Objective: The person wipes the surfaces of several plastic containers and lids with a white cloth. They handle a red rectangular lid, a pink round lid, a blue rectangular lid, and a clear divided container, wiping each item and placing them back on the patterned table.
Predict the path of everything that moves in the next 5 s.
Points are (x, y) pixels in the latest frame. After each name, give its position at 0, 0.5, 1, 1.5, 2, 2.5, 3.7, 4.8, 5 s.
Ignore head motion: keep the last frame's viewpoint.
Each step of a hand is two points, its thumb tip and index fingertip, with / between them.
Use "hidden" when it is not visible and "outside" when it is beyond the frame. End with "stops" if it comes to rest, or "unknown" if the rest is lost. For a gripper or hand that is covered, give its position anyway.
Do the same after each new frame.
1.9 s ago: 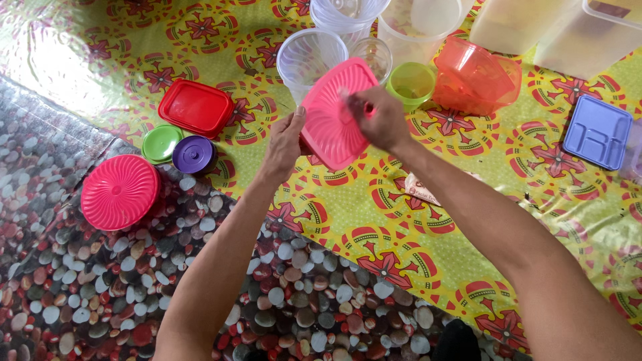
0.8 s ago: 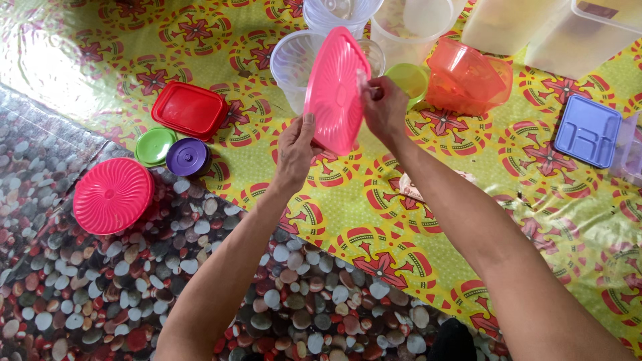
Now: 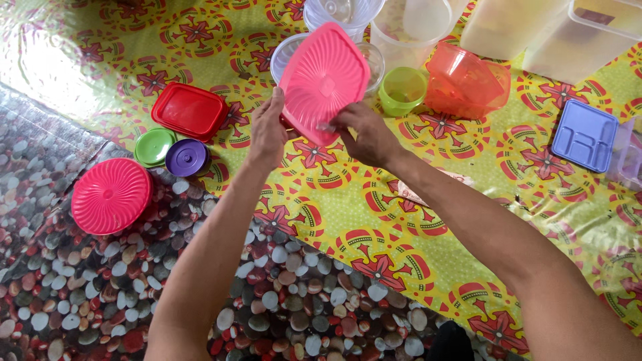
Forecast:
pink rectangular ribbed lid: (325, 84) (330, 88) (332, 88) (333, 86) (339, 85) (345, 104) (359, 114) (342, 151) (339, 137)
small white cloth: (326, 126) (320, 135) (314, 120) (322, 103) (334, 89) (351, 68) (314, 94) (304, 109) (345, 62)
left hand: (275, 88)/(297, 94) (277, 93)/(298, 100) (282, 89)/(298, 105) (288, 96)/(306, 99) (300, 105)/(314, 101) (307, 109)/(318, 123) (308, 119)/(319, 132) (321, 137)/(329, 124) (322, 133)/(324, 121)
right hand: (342, 128)/(337, 124) (332, 137)/(324, 133) (331, 124)/(325, 121) (329, 106)/(331, 105) (338, 96)/(339, 91) (358, 73)/(358, 69) (324, 107)/(319, 93) (322, 115)/(313, 100) (340, 84)/(335, 65)

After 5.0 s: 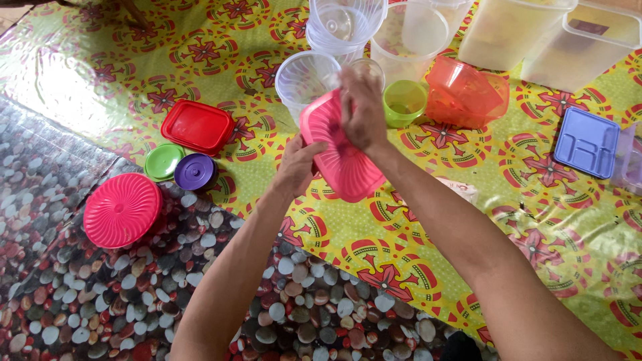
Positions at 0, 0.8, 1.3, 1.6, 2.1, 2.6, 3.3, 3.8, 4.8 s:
pink rectangular ribbed lid: (340, 146) (342, 142) (340, 131) (353, 131) (355, 129) (339, 150) (325, 117) (286, 103) (212, 127)
small white cloth: (344, 74) (348, 82) (338, 79) (315, 105) (388, 71) (333, 83) (348, 103) (356, 114) (258, 141)
left hand: (324, 143)/(325, 131) (329, 149)/(330, 143) (325, 151)/(323, 141) (328, 152)/(328, 147) (335, 160)/(338, 158) (329, 150)/(332, 146) (307, 130)/(308, 118) (268, 118)/(265, 109) (208, 146)/(209, 141)
right hand: (340, 95)/(335, 77) (353, 90)/(350, 84) (341, 90)/(340, 74) (327, 116)/(320, 101) (389, 74)/(384, 77) (340, 89)/(338, 84) (368, 91)/(360, 98) (363, 105)/(347, 119) (243, 151)/(255, 127)

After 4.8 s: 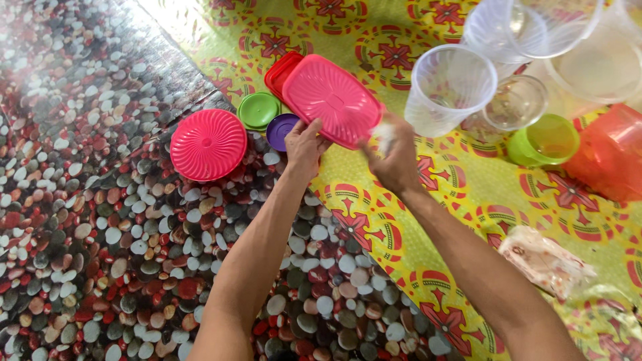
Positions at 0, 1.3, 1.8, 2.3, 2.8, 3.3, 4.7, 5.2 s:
pink rectangular ribbed lid: (333, 101) (299, 65) (299, 86) stops
small white cloth: (382, 134) (341, 84) (371, 118) (501, 135) (640, 209) outside outside outside
left hand: (318, 117)/(319, 111) (287, 112)/(288, 113) (331, 113)/(322, 120) (444, 138)/(417, 141) (587, 205)/(573, 205) (631, 235)/(609, 234) (630, 227)/(624, 229) (596, 219)/(612, 197)
right hand: (362, 139)/(385, 119) (325, 80)/(339, 87) (369, 121)/(374, 126) (501, 138)/(501, 139) outside/(637, 212) outside outside outside

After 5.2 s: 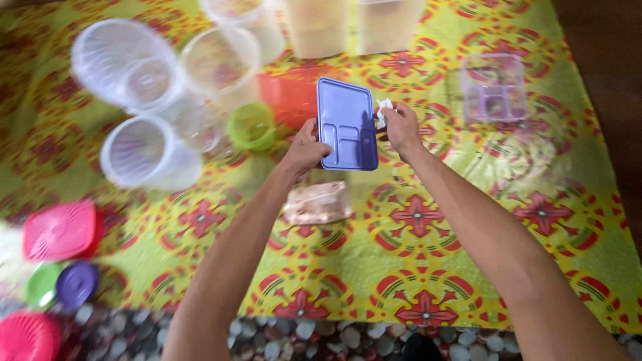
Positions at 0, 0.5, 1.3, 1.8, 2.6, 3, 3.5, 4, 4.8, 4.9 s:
blue rectangular lid: (346, 124) (220, 176) (172, 205) (195, 224) (182, 224) (183, 225) (159, 216) (158, 216) (149, 209) (148, 211)
small white cloth: (384, 110) (252, 142) (174, 176) (150, 191) (143, 188) (141, 193) (172, 167) (175, 168) (170, 163) (154, 186)
left hand: (328, 150)/(327, 129) (216, 187)/(220, 173) (190, 225)/(183, 202) (194, 232)/(191, 207) (187, 232)/(187, 213) (189, 229)/(184, 209) (163, 225)/(160, 204) (164, 224)/(162, 199) (171, 230)/(164, 197) (172, 230)/(164, 196)
right hand: (385, 109)/(382, 114) (257, 148)/(260, 138) (185, 181)/(172, 175) (160, 193)/(148, 189) (161, 192)/(150, 188) (156, 194)/(146, 190) (180, 171)/(172, 169) (187, 174)/(180, 169) (173, 172)/(175, 165) (162, 189)/(159, 181)

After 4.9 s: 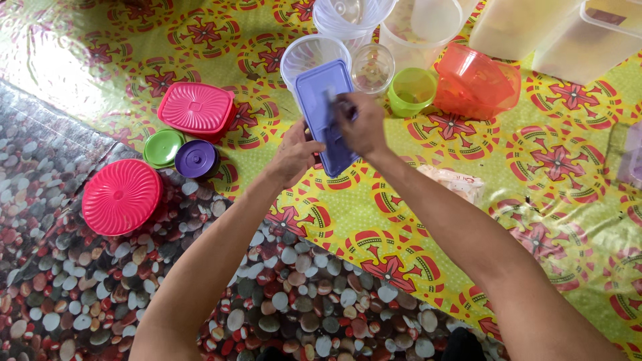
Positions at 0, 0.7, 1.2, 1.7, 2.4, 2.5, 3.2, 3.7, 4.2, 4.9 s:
blue rectangular lid: (329, 118) (332, 127) (333, 132) (326, 116) (301, 72) (313, 78) (307, 72) (305, 72) (311, 74) (318, 72)
small white cloth: (329, 100) (318, 100) (310, 89) (301, 121) (305, 120) (301, 106) (305, 100) (306, 95) (308, 103) (332, 80)
left hand: (324, 147)/(326, 114) (324, 154)/(328, 128) (326, 157)/(327, 133) (316, 146)/(317, 121) (273, 82)/(288, 76) (291, 83)/(306, 81) (287, 81)/(305, 83) (287, 77)/(304, 76) (290, 78)/(308, 84) (320, 101)/(324, 94)
right hand: (335, 106)/(335, 98) (328, 111)/(327, 100) (318, 104)/(319, 95) (310, 129)/(306, 117) (311, 126)/(305, 118) (308, 113)/(303, 106) (316, 111)/(312, 101) (316, 107)/(312, 99) (309, 108)/(304, 99) (332, 89)/(334, 87)

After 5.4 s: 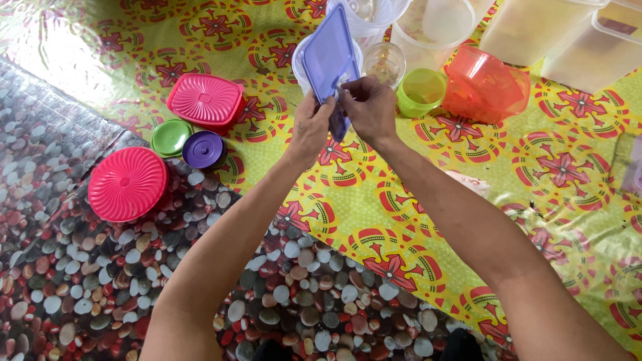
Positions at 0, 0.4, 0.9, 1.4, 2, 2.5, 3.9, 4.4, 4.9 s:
blue rectangular lid: (332, 70) (330, 76) (320, 69) (322, 75) (319, 72) (327, 69) (318, 70) (322, 85) (312, 73)
small white cloth: (341, 82) (335, 92) (329, 96) (338, 101) (342, 98) (351, 88) (336, 92) (356, 80) (350, 97)
left hand: (331, 96)/(337, 91) (323, 97)/(329, 96) (307, 85)/(312, 89) (313, 89)/(320, 80) (311, 89)/(318, 80) (318, 87)/(325, 79) (310, 86)/(315, 85) (310, 94)/(313, 96) (302, 85)/(299, 97)
right hand: (345, 90)/(347, 89) (342, 101)/(343, 93) (337, 107)/(333, 100) (344, 106)/(343, 100) (345, 98)/(344, 93) (357, 95)/(358, 93) (344, 101)/(343, 97) (361, 88)/(360, 83) (355, 107)/(353, 101)

